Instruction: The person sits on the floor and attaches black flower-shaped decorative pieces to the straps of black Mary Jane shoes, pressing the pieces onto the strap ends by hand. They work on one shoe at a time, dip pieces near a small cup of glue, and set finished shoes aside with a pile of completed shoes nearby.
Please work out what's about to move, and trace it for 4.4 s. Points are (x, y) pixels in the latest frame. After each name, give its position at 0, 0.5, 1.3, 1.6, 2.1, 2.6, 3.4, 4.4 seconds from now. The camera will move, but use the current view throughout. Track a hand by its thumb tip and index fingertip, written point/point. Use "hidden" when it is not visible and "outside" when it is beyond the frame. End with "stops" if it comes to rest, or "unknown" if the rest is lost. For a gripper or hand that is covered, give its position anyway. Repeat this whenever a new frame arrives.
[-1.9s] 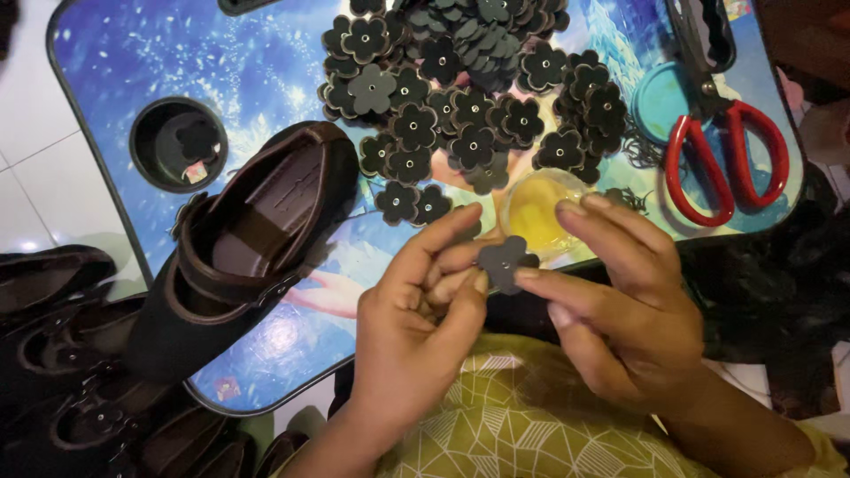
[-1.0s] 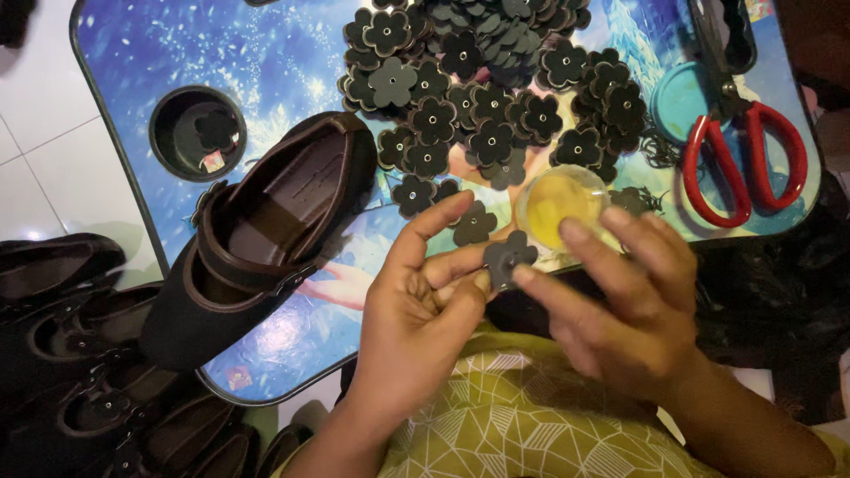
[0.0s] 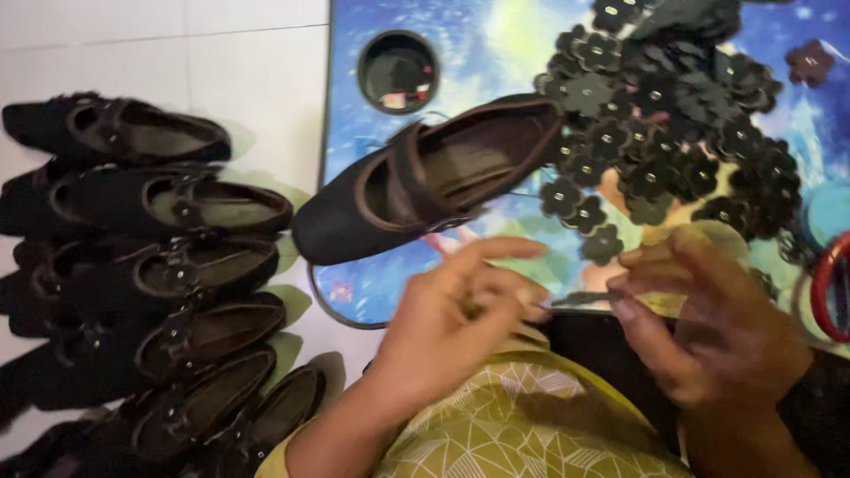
black Mary Jane shoe with flowers: (425, 179) (406, 180) (407, 171) (407, 170) (410, 173) (427, 176) (424, 186) (445, 191)
black studded flower piece: (584, 297) (436, 193) (431, 178) (433, 175) (434, 186) (424, 195) (404, 207) (415, 213)
left hand: (514, 305)/(532, 252) (362, 157)/(354, 107) (413, 179)/(355, 82) (410, 179)/(358, 81) (412, 195)/(366, 97) (431, 203)/(400, 136) (416, 221)/(376, 143) (666, 216)/(667, 183)
right hand: (624, 311)/(656, 234) (464, 192)/(433, 73) (450, 167)/(402, 54) (451, 170)/(403, 57) (455, 189)/(421, 64) (701, 251)/(785, 117) (657, 195)/(664, 90) (719, 293)/(750, 252)

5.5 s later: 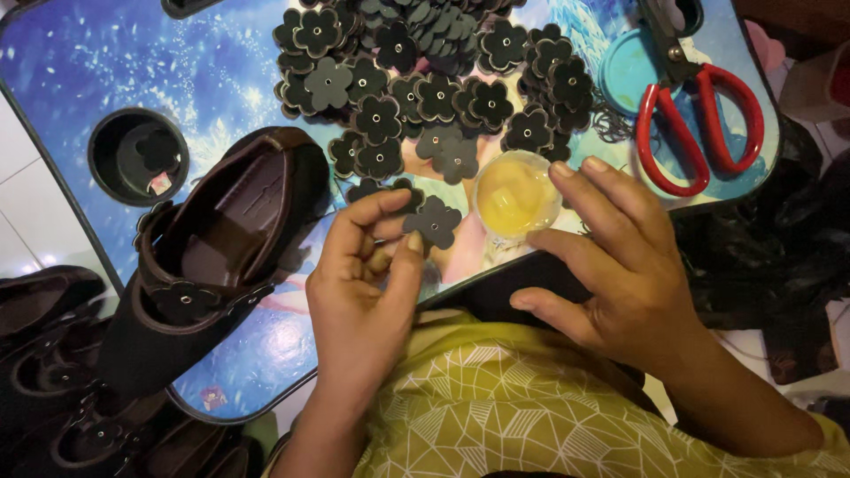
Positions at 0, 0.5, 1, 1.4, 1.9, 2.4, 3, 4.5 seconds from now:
black Mary Jane shoe with flowers: (212, 266) (212, 266) (212, 266) (212, 266) (212, 266) (212, 266) (205, 239) (238, 282)
black studded flower piece: (185, 300) (185, 300) (185, 300) (185, 300) (185, 300) (196, 281) (208, 260) (288, 311)
black studded flower piece: (433, 222) (472, 255) (465, 271) (455, 273) (453, 291) (421, 291) (310, 339) (227, 271)
left hand: (417, 241)/(402, 200) (444, 269)/(433, 218) (435, 275)/(410, 211) (422, 275)/(392, 204) (416, 286)/(392, 212) (179, 291)/(152, 257) (122, 242)/(68, 205) (261, 329)/(159, 269)
right hand: (513, 299)/(538, 238) (538, 302)/(507, 267) (529, 284)/(486, 264) (515, 298)/(474, 280) (502, 289)/(487, 289) (456, 281)/(442, 220) (358, 323)/(287, 214) (299, 301)/(254, 189)

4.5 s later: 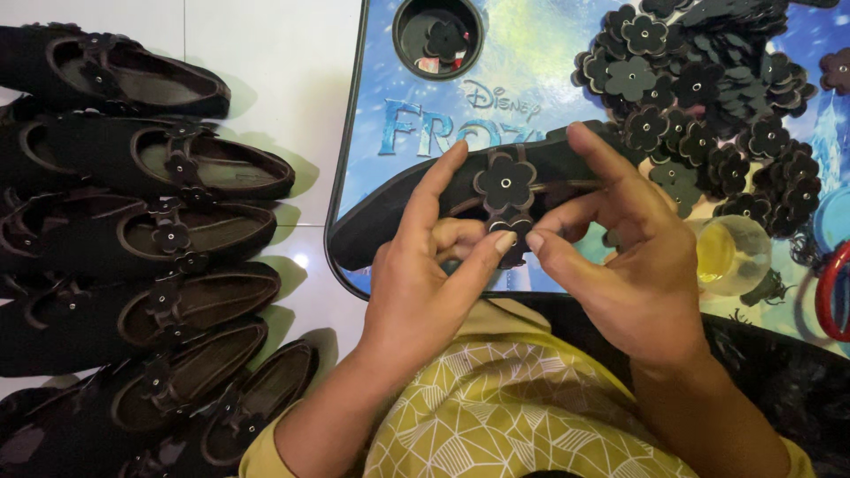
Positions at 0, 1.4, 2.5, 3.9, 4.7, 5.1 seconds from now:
black Mary Jane shoe with flowers: (475, 197) (475, 198) (473, 195) (494, 193) stops
black studded flower piece: (513, 244) (511, 244) (503, 239) (521, 208) stops
black studded flower piece: (505, 183) (505, 190) (502, 179) (508, 145) stops
left hand: (505, 245)/(450, 148) (505, 251)/(455, 156) (497, 232)/(457, 164) (494, 194)/(434, 74) (496, 207)/(431, 72) (498, 202)/(430, 68)
right hand: (539, 243)/(578, 137) (526, 177)/(571, 79) (522, 163)/(581, 71) (541, 208)/(590, 115) stops

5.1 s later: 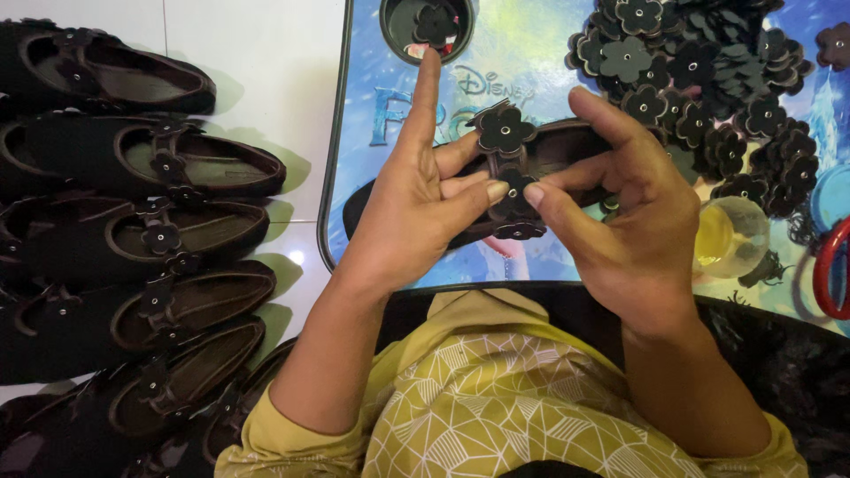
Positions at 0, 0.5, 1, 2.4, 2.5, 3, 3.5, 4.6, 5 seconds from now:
black Mary Jane shoe with flowers: (489, 179) (488, 180) (487, 182) (490, 182) (490, 182) (492, 196) (493, 205) stops
black studded flower piece: (513, 194) (510, 192) (510, 197) (500, 197) (501, 198) (518, 197) (524, 217) (518, 243) (515, 214)
black studded flower piece: (505, 129) (502, 129) (503, 133) (493, 126) (494, 127) (508, 150) (515, 167) (520, 182) (517, 163)
left hand: (496, 189)/(421, 52) (499, 185)/(436, 53) (490, 207)/(452, 61) (501, 218)/(446, 83) (504, 221)/(449, 86) (504, 221)/(405, 123) (511, 235)/(434, 133) (510, 236)/(428, 138) (508, 211)/(445, 118)
right hand: (534, 193)/(584, 99) (531, 190)/(579, 101) (532, 199)/(577, 103) (506, 193)/(494, 136) (515, 192)/(500, 146) (576, 215)/(686, 106) (551, 228)/(656, 124) (543, 252)/(624, 136) (554, 238)/(655, 122)

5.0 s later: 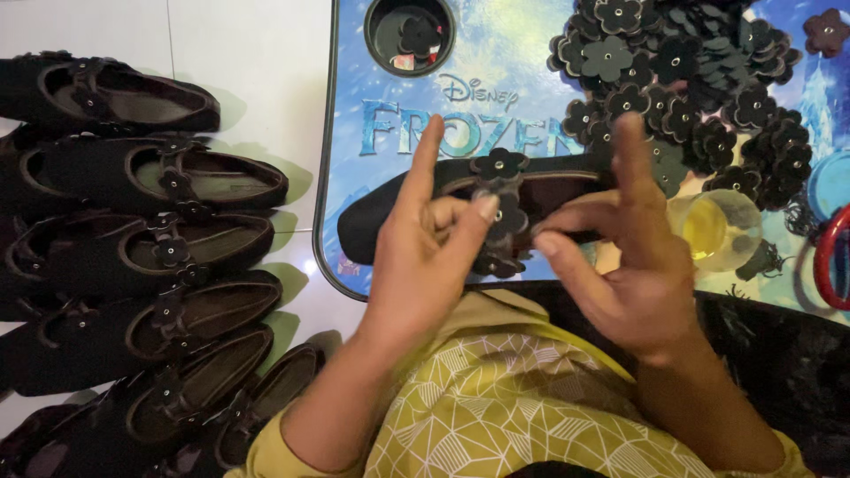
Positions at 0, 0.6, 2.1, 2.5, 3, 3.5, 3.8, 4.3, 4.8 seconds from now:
black Mary Jane shoe with flowers: (481, 206) (487, 181) (458, 161) (445, 204) (490, 207) (494, 201) (494, 210) (442, 214) (49, 319)
black studded flower piece: (501, 215) (487, 194) (496, 165) (482, 227) (489, 252) hidden hidden hidden (109, 278)
black studded flower piece: (499, 165) (498, 133) (543, 141) (527, 229) hidden hidden hidden hidden hidden
left hand: (493, 212)/(429, 125) (437, 146)/(343, 58) (425, 178)/(461, 171) (329, 196)/(508, 166) (398, 229)/(519, 186) (432, 203)/(496, 181) (443, 206)/(435, 172) (441, 209)/(465, 192) (44, 350)/(93, 264)
right hand: (541, 237)/(630, 118) (479, 194)/(578, 35) (595, 216)/(732, 80) (568, 265)/(773, 109) (505, 264)/(511, 241) (515, 241)/(509, 221) (497, 223)/(506, 238) (442, 247)/(433, 246) (542, 214)/(569, 172)

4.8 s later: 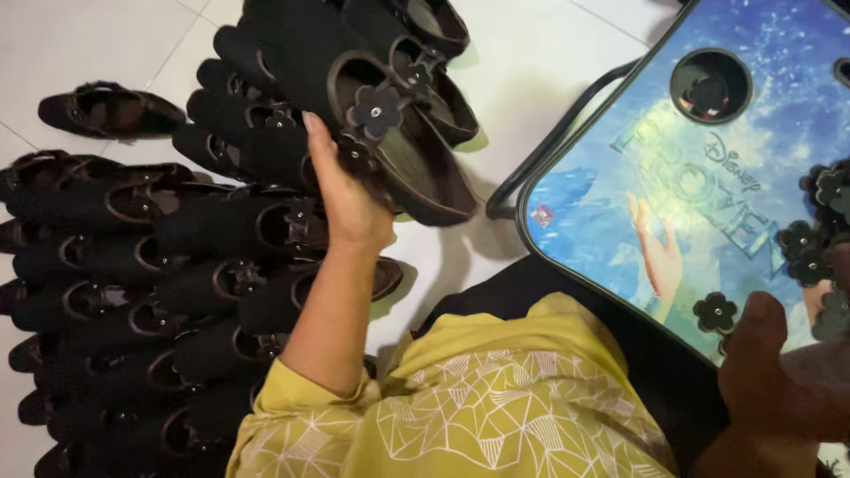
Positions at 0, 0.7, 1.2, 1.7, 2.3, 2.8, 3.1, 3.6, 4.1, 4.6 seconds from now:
black Mary Jane shoe with flowers: (365, 106) (401, 146) (435, 121) (435, 121) hidden hidden hidden hidden hidden hidden
bunch of three plain black Mary Jane shoes: hidden hidden hidden outside outside outside outside outside outside (825, 134)
left hand: (311, 127)/(367, 95) (381, 152)/(393, 137) (407, 180)/(361, 179) outside outside outside outside outside outside (762, 155)/(756, 137)
right hand: (754, 298)/(822, 279) (755, 319)/outside (740, 364)/outside (685, 371)/(736, 351) (590, 228)/(625, 212) (590, 239)/(629, 226) (594, 233)/(637, 220) (565, 240)/(616, 220) outside outside

